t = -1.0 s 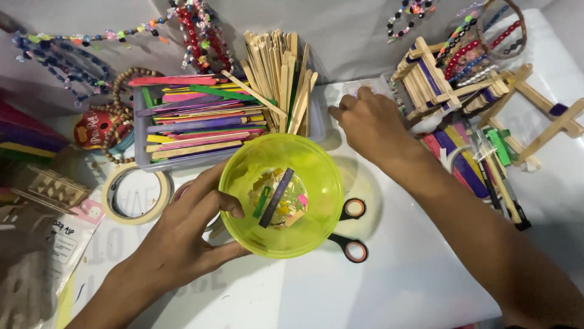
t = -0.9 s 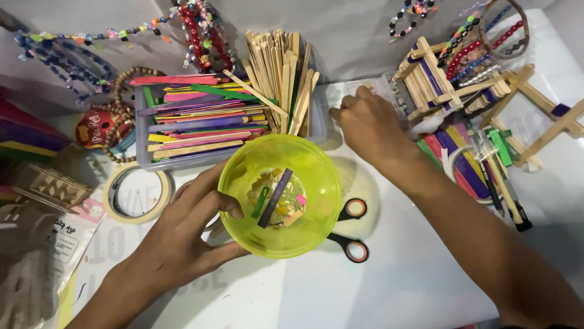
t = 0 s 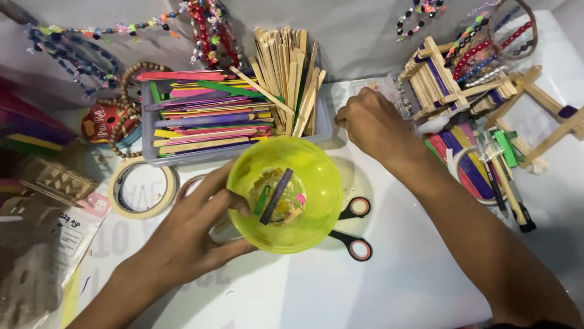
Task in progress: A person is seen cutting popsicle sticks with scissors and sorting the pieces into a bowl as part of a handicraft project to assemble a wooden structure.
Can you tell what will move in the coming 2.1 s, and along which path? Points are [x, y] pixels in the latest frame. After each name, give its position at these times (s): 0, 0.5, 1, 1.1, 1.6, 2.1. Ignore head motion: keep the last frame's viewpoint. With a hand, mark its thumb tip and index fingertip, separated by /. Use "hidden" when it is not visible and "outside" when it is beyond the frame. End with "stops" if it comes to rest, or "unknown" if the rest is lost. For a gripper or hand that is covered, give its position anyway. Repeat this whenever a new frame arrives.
lime green plastic bowl: [285, 195] [319, 187] [317, 184] [317, 184] [343, 174] [333, 201]
short plain popsicle stick piece: hidden hidden [260, 198] [261, 195] [243, 198] [244, 208]
black and orange scissors: [339, 234] [339, 234] [339, 234] [339, 234] [339, 234] [307, 254]
left hand: [259, 243]/[243, 213] [300, 235]/[291, 199] [245, 211]/[242, 196] [247, 207]/[244, 200] [230, 218]/[230, 218] [219, 221]/[225, 216]
right hand: [349, 121]/[340, 126] [353, 122]/[342, 129] [356, 163]/[351, 155] [333, 199]/[326, 190] [358, 213]/[345, 214] [331, 284]/[324, 266]

